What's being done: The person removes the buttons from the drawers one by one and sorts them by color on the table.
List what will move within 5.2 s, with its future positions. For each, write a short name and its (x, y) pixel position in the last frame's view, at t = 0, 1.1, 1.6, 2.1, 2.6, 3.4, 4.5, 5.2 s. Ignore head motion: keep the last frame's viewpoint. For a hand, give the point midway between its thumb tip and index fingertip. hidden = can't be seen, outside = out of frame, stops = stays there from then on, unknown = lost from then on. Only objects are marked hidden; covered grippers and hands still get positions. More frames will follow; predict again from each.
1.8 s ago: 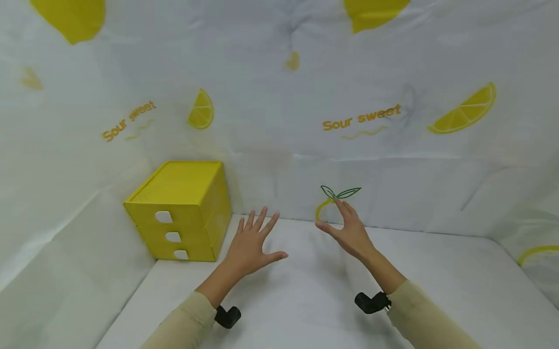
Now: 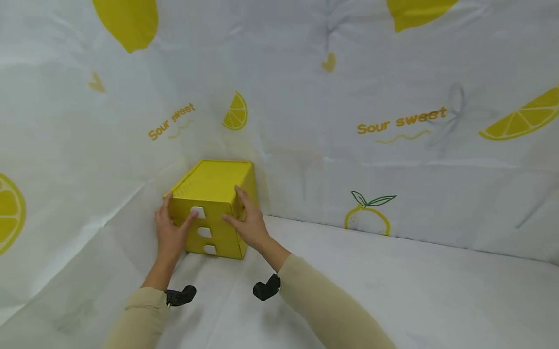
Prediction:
yellow three-drawer cabinet: (214, 207) (228, 212) (247, 218) (273, 221) (308, 225) (365, 229) (375, 227) (375, 227)
yellow top drawer with white handle: (200, 211) (220, 218) (242, 226) (271, 229) (307, 233) (366, 238) (375, 237) (376, 237)
left hand: (188, 203) (204, 211) (224, 216) (251, 220) (282, 223) (336, 227) (344, 223) (345, 223)
right hand: (234, 200) (257, 208) (281, 214) (313, 218) (353, 223) (419, 229) (430, 230) (432, 230)

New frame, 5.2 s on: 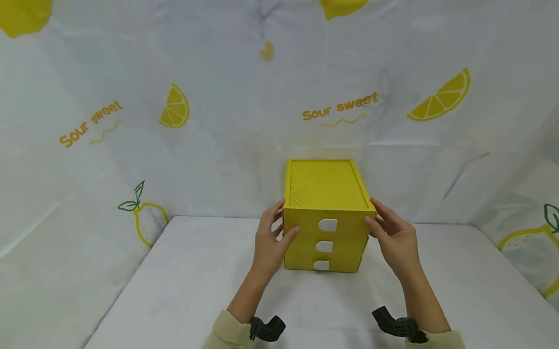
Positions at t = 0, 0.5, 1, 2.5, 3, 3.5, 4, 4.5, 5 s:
yellow top drawer with white handle: (328, 223) (328, 223) (328, 223) (332, 230) (334, 239) (336, 246) stops
left hand: (299, 213) (301, 219) (327, 230) (335, 242) (337, 258) (339, 271) (339, 278) (325, 262) (324, 230)

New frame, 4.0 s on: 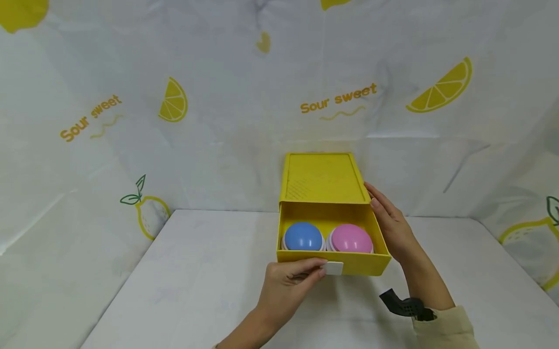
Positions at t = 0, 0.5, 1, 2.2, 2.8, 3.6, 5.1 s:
blue button with white base: (303, 238) (303, 238) (303, 238) (304, 240) (305, 239) (306, 237) (274, 203)
left hand: (333, 270) (319, 255) (320, 223) (321, 236) (321, 241) (325, 239) (283, 195)

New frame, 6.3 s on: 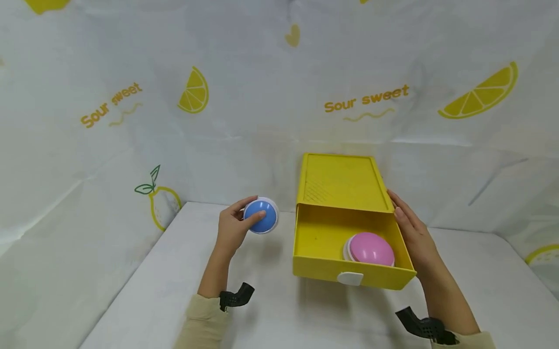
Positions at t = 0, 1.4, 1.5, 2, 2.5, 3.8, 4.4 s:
blue button with white base: (260, 215) (274, 237) (273, 236) (273, 237) (274, 235) (280, 224) (281, 217)
left hand: (267, 207) (280, 228) (279, 229) (278, 226) (279, 232) (285, 220) (287, 215)

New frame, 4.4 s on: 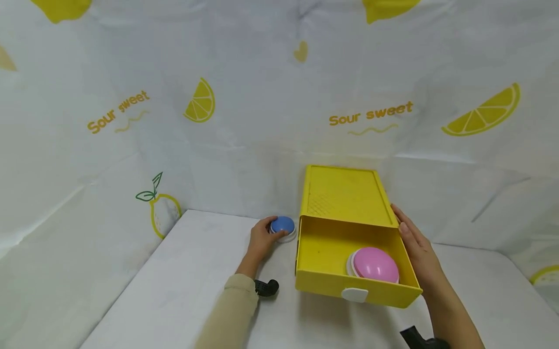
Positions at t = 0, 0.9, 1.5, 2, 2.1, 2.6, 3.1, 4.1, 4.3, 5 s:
pink button with white base: (373, 266) (373, 266) (373, 266) (373, 266) (373, 266) (373, 266) (377, 264) (380, 260) (382, 259) (375, 251)
left hand: (288, 225) (293, 219) (337, 225) (379, 242) (381, 243) (385, 254) (389, 260) (397, 260) (401, 258) (393, 249)

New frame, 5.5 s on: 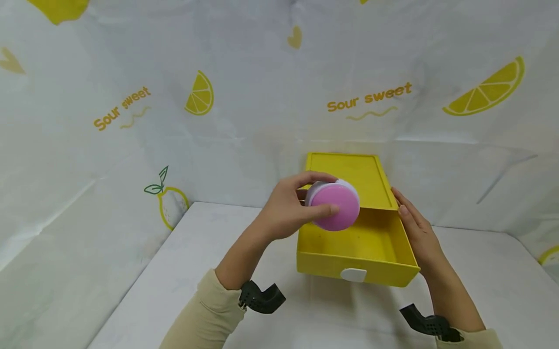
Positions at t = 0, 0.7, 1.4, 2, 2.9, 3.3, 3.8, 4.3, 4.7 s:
pink button with white base: (333, 205) (272, 205) (269, 217) (276, 233) (279, 239) (279, 239) stops
left hand: (343, 196) (276, 196) (274, 209) (280, 223) (283, 229) (284, 235) (287, 235) (287, 232) (291, 216)

